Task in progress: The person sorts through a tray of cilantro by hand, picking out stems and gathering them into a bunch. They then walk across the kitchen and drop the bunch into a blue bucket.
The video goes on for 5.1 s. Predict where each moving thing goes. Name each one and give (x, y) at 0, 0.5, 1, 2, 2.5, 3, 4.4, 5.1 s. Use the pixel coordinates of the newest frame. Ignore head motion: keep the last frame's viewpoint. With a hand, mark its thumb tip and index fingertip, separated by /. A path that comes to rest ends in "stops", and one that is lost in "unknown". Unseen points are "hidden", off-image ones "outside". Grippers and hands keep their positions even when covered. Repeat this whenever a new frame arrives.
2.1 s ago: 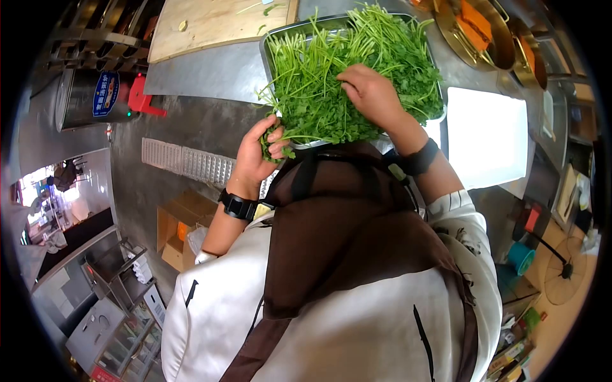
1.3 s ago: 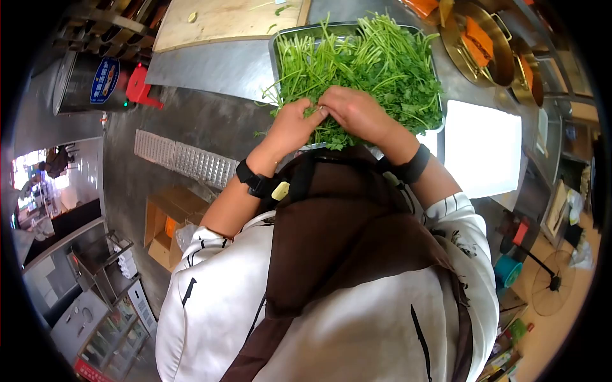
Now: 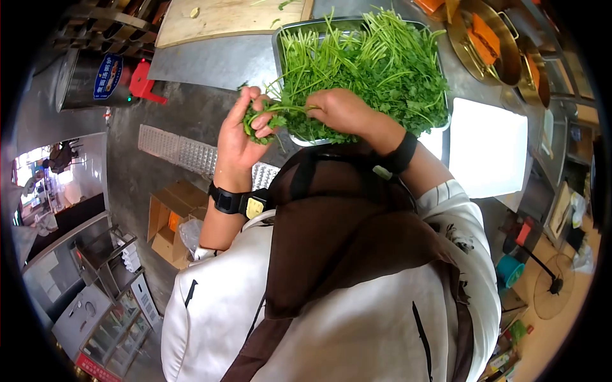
small bunch of cilantro sprigs: (262, 120) (235, 129) (267, 117) (231, 110) (256, 147) (266, 139) (270, 134) (247, 129)
left hand: (243, 89)/(252, 94) (217, 101)/(227, 103) (279, 93)/(286, 81) (207, 88)/(224, 98) (252, 111)/(262, 122) (272, 107)/(280, 114) (271, 102)/(280, 101) (247, 102)/(254, 99)
right hand: (310, 112)/(310, 107) (356, 79)/(357, 80) (357, 75)/(357, 75) (352, 51)/(345, 43) (346, 73)/(349, 68) (372, 50)/(370, 53) (354, 71)/(353, 69) (358, 95)/(360, 68)

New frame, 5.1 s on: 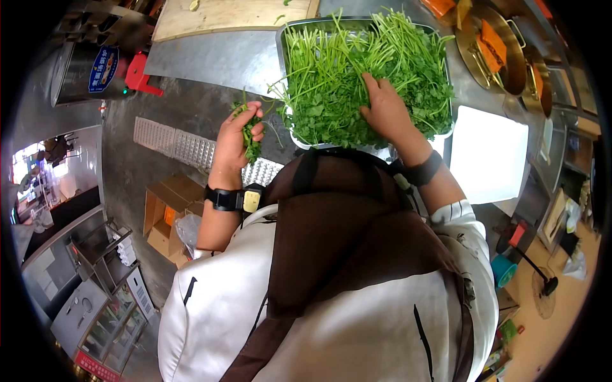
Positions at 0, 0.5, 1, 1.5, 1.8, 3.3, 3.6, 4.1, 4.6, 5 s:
small bunch of cilantro sprigs: (250, 134) (258, 134) (261, 128) (258, 136) (259, 138) (314, 126) (306, 124) (304, 124) (285, 120) (289, 109)
left hand: (251, 105)/(257, 102) (263, 109)/(268, 108) (270, 101)/(275, 101) (264, 110)/(269, 109) (263, 109)/(269, 108) (333, 94)/(339, 93) (321, 92)/(320, 90) (317, 93)/(319, 92) (292, 87)/(298, 83) (304, 83)/(310, 70)
right hand: (364, 100)/(368, 73) (334, 111)/(332, 84) (406, 106)/(406, 97) (361, 106)/(370, 97) (348, 78)/(357, 75) (358, 82)/(359, 80) (362, 84)/(364, 78) (326, 101)/(329, 91) (342, 55)/(346, 47) (379, 40)/(372, 38)

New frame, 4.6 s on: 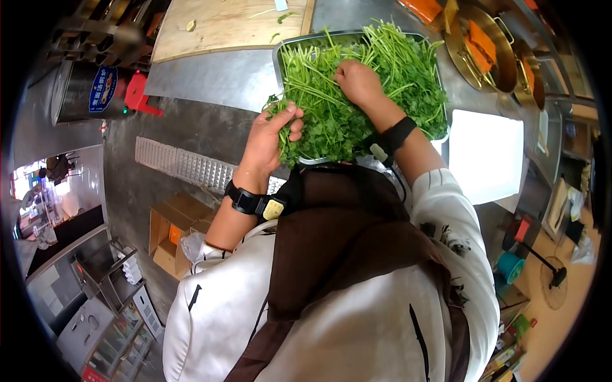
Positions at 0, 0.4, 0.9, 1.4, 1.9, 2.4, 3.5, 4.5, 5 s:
small bunch of cilantro sprigs: (286, 138) (289, 127) (313, 115) (282, 131) (290, 138) (294, 142) (277, 116) (262, 144) (263, 147)
left hand: (291, 105)/(296, 100) (302, 101)/(307, 88) (318, 83)/(321, 87) (267, 82)/(276, 89) (286, 93)/(293, 99) (294, 98)/(301, 104) (297, 113)/(284, 110) (269, 117)/(270, 114) (268, 117)/(269, 119)
right hand: (337, 70)/(340, 62) (371, 54)/(364, 52) (341, 122)/(339, 113) (413, 119)/(413, 115) (421, 104)/(416, 99) (447, 96)/(449, 90) (360, 86)/(366, 72) (328, 72)/(328, 69) (368, 113)/(368, 108)

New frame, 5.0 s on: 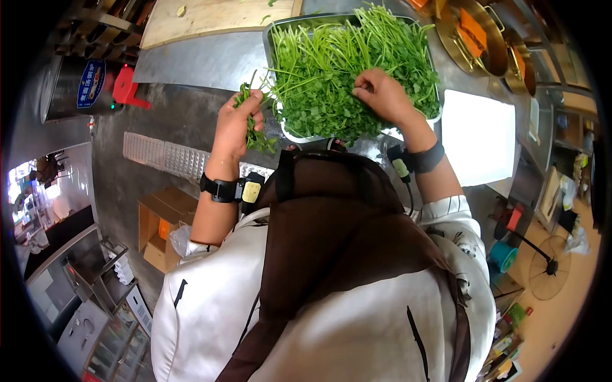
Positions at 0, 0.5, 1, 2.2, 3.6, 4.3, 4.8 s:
small bunch of cilantro sprigs: (252, 122) (281, 117) (341, 83) (283, 90) (258, 98) (278, 106) (273, 108)
left hand: (259, 91)/(260, 94) (292, 82)/(295, 82) (359, 85)/(348, 67) (291, 63)/(295, 66) (249, 64)/(259, 69) (276, 69)/(283, 75) (272, 74)/(279, 78)
right hand: (360, 88)/(361, 84) (387, 64)/(383, 68) (381, 67)/(372, 72) (339, 75)/(339, 68) (380, 66)/(379, 64) (361, 75)/(364, 73) (360, 78)/(360, 74)

